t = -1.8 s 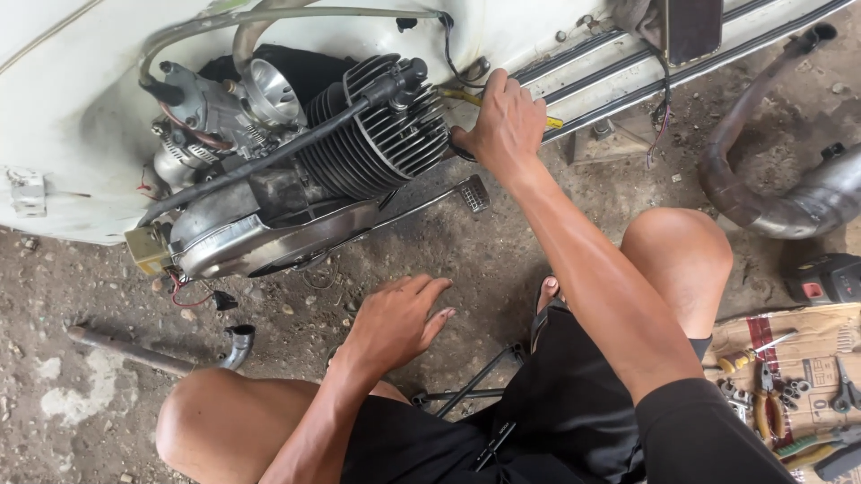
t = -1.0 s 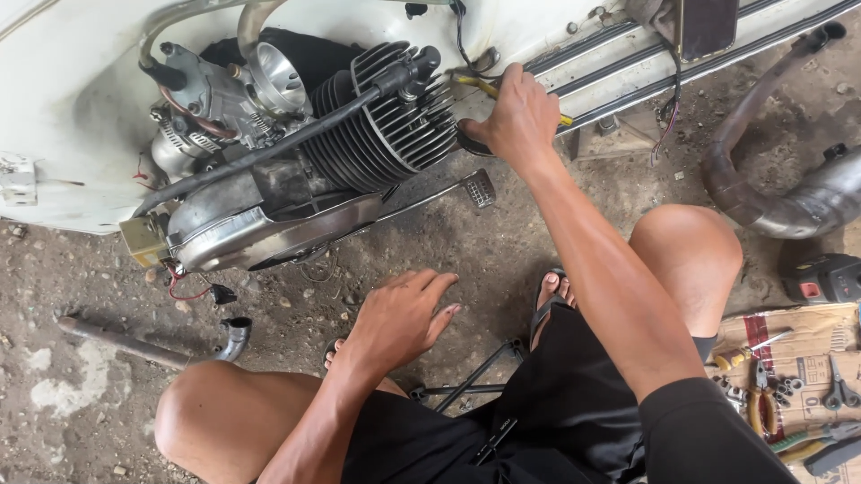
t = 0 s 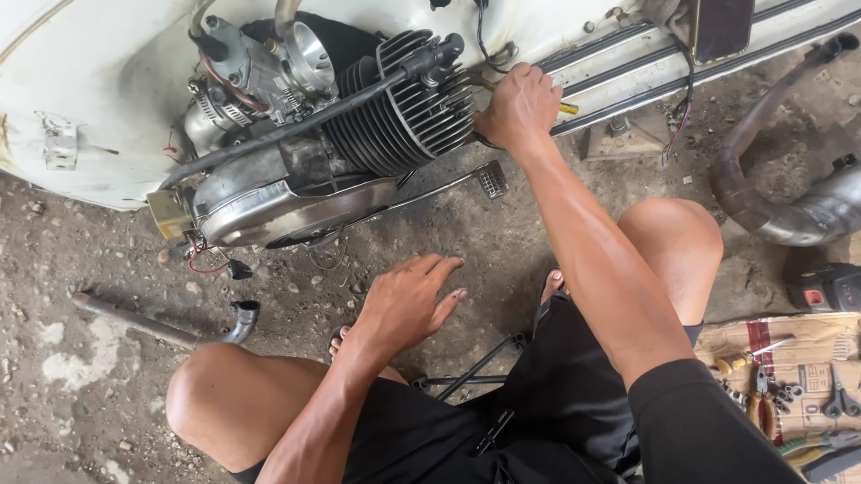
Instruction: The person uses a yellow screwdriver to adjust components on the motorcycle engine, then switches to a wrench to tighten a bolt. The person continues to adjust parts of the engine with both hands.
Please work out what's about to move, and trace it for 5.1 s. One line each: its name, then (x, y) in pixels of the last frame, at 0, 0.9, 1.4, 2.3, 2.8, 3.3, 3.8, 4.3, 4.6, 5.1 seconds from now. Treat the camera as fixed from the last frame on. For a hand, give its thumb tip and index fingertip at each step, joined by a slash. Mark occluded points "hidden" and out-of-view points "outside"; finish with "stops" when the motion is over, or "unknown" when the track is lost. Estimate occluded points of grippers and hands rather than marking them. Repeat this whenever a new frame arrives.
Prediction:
yellow-handled screwdriver: (748, 356) (748, 356) (748, 356) (748, 356) (771, 356) (819, 345) (653, 244) (484, 233) (476, 210) (534, 225)
thin yellow-handled brush: (492, 87) (543, 97) (548, 212) hidden hidden hidden hidden hidden hidden hidden
left hand: (464, 293)/(459, 260) (470, 287)/(467, 259) (475, 286)/(476, 262) (531, 287)/(542, 262) outside (847, 358)/(849, 336) (690, 266)/(692, 236) (481, 241)/(492, 228) (479, 270)/(484, 212) (535, 293)/(501, 237)
right hand: (475, 111)/(519, 84) (525, 111)/(530, 109) (560, 226)/(560, 223) (566, 222)/(585, 209) (757, 352)/(756, 358) (805, 367)/(817, 356) (696, 292)/(705, 263) (525, 257)/(528, 240) (492, 244)/(475, 232) (544, 195)/(507, 198)

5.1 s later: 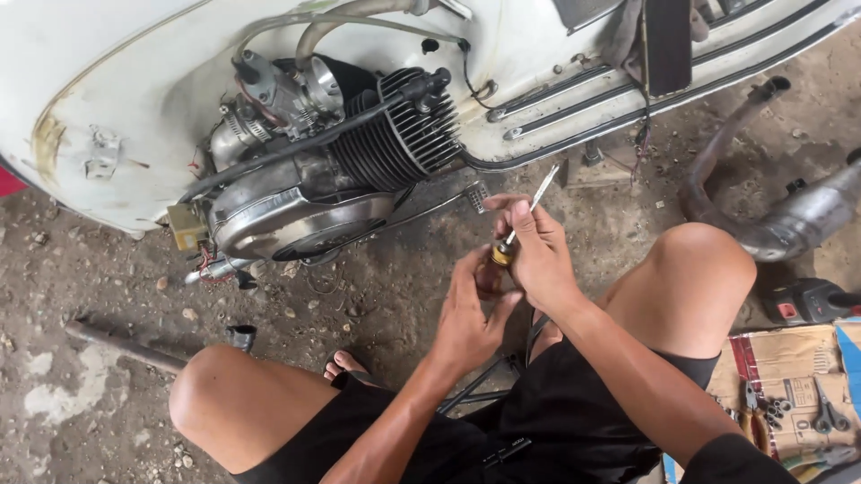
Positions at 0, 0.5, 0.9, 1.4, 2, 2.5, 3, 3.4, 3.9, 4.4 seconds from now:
yellow-handled screwdriver: (515, 231) (493, 248) (498, 256) (494, 264) (505, 269) (507, 261) (473, 258) (481, 262) (503, 262) (855, 419)
left hand: (518, 291)/(485, 241) (490, 275)/(479, 257) (489, 278)/(484, 269) (493, 279)/(478, 272) (504, 289)/(495, 269) (510, 300)/(490, 255) (478, 287)/(469, 252) (466, 287)/(475, 271) (478, 287)/(494, 283) (805, 415)/(787, 422)
right hand: (521, 201)/(489, 206) (491, 241)/(488, 241) (494, 245)/(493, 249) (493, 253)/(496, 253) (503, 259)/(507, 258) (512, 248)/(518, 251) (507, 251)/(501, 251) (476, 286)/(468, 258) (506, 292)/(505, 270) (724, 420)/(718, 409)

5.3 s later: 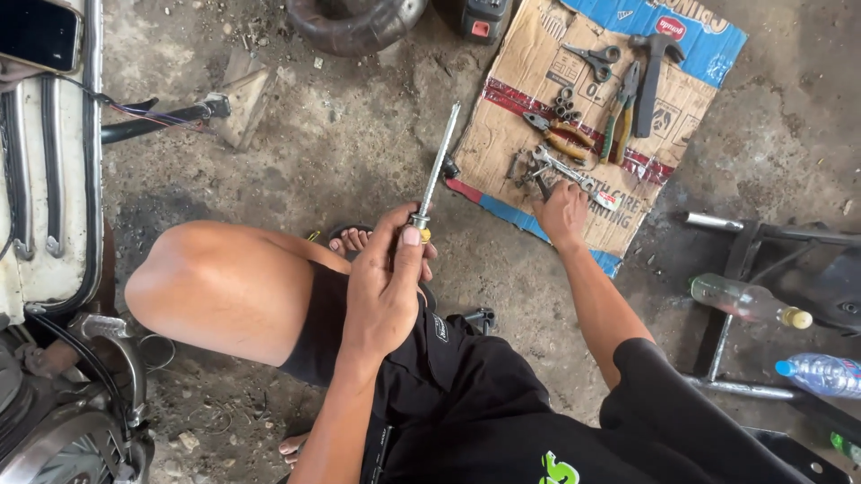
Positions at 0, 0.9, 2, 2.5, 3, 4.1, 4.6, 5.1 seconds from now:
yellow-handled screwdriver: (429, 195) (175, 368) (84, 463) (145, 413) (176, 366) (81, 458) (129, 430) (127, 405)
dark metal wrench: (542, 187) (235, 359) (152, 403) (393, 85) hidden hidden hidden hidden
left hand: (409, 237)/(426, 211) (131, 430)/(185, 381) outside/(100, 467) (152, 441)/(160, 425) (186, 390)/(196, 381) (134, 442)/(117, 443) (158, 422)/(136, 421) (151, 420)/(129, 416)
right hand: (541, 203)/(556, 196) (274, 378)/(259, 359) (184, 431)/(151, 432) (391, 140)/(387, 127) (497, 171)/(514, 152) outside/(33, 479) (98, 439)/(116, 430) (101, 432)/(70, 420)

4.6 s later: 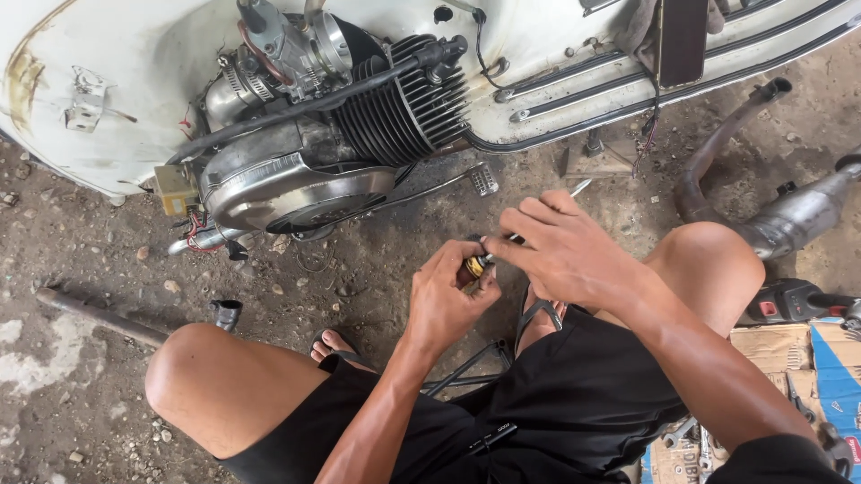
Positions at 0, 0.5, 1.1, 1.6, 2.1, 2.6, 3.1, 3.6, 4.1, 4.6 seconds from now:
yellow-handled screwdriver: (490, 257) (494, 241) (495, 255) (496, 257) (493, 268) (491, 263) (493, 264) (502, 207) (501, 156) (495, 148)
left hand: (491, 271)/(479, 252) (494, 266)/(475, 243) (500, 279)/(485, 251) (497, 274)/(486, 255) (491, 284)/(479, 261) (489, 285)/(476, 260) (489, 282)/(479, 265) (494, 244)/(497, 226) (479, 179)/(473, 166) (489, 141)/(484, 153)
right hand: (507, 249)/(497, 251) (494, 243)/(497, 216) (513, 237)/(523, 250) (505, 244)/(526, 251) (514, 249)/(517, 258) (518, 243)/(520, 256) (500, 251)/(521, 255) (503, 215)/(493, 201) (511, 173)/(503, 161) (508, 179)/(499, 151)

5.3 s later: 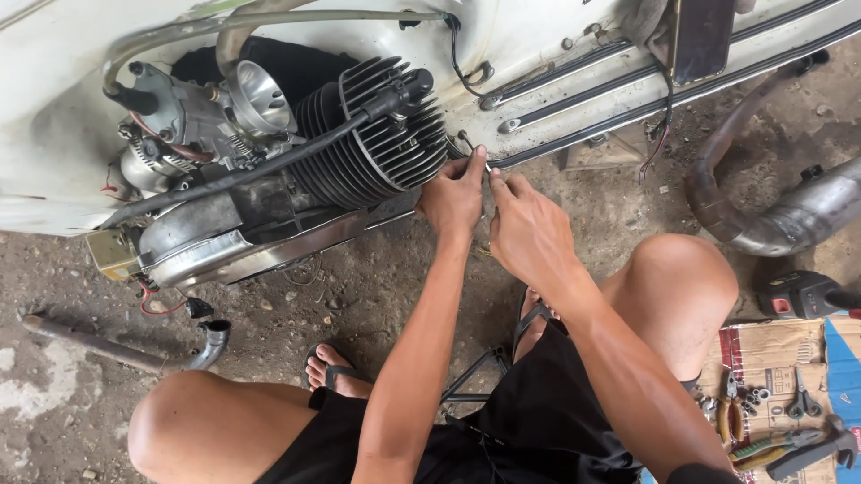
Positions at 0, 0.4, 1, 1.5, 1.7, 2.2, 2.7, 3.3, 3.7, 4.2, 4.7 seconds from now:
yellow-handled screwdriver: (487, 169) (501, 197) (531, 202) (548, 202) (627, 194) outside (717, 422) (744, 436) (681, 343) (609, 312) hidden
left hand: (484, 152)/(481, 166) (495, 169)/(489, 176) (475, 160)/(477, 144) (495, 156)/(496, 147) (590, 195)/(581, 179) outside (735, 398)/(742, 385) (741, 382)/(736, 366) (747, 368)/(748, 352) (775, 311)/(791, 291) (519, 236)/(536, 242)
right hand: (503, 213)/(493, 174) (504, 237)/(503, 193) (542, 232)/(530, 193) (561, 227)/(546, 188) (620, 204)/(614, 183) outside (709, 419)/(700, 418) (728, 432)/(723, 423) (672, 354)/(676, 349) (604, 322)/(615, 320) (764, 291)/(805, 260)

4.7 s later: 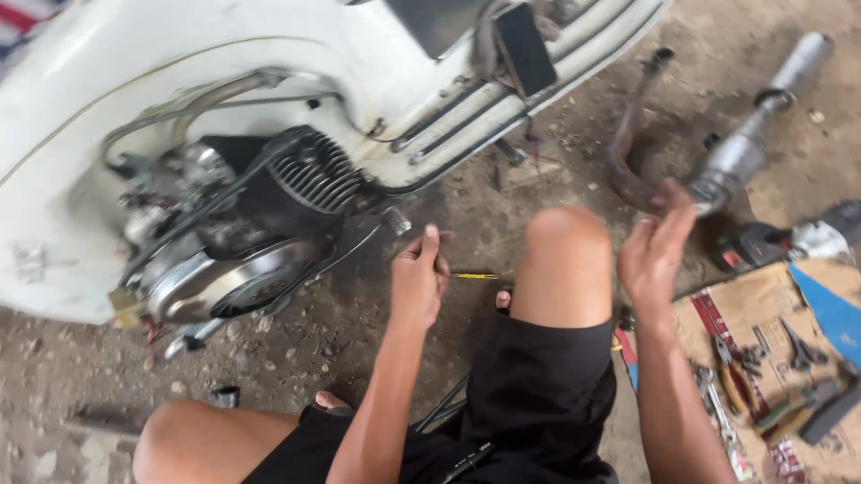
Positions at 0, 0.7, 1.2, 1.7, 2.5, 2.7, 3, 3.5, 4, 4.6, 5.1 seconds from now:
black cable: (340, 226) (340, 226) (340, 226) (340, 226) (340, 226) (340, 226) (340, 226) (340, 226) (335, 231) (364, 193) (304, 221)
left hand: (434, 230)/(453, 233) (288, 302)/(354, 255) (319, 300)/(365, 274) (347, 301)/(368, 288) (347, 299)/(366, 288) (350, 301)/(368, 290) (358, 298)/(379, 291) (371, 294)/(391, 285) (395, 260)/(403, 247) (393, 238)/(342, 236) (244, 310)/(253, 280)
right hand: (644, 226)/(658, 191) (383, 323)/(364, 272) (369, 304)/(361, 277) (380, 306)/(377, 297) (376, 301)/(372, 295) (394, 239)/(399, 236) (420, 131)/(405, 110) (416, 141)/(416, 135) (383, 153)/(385, 149) (360, 131)/(358, 123) (340, 129)/(335, 119)

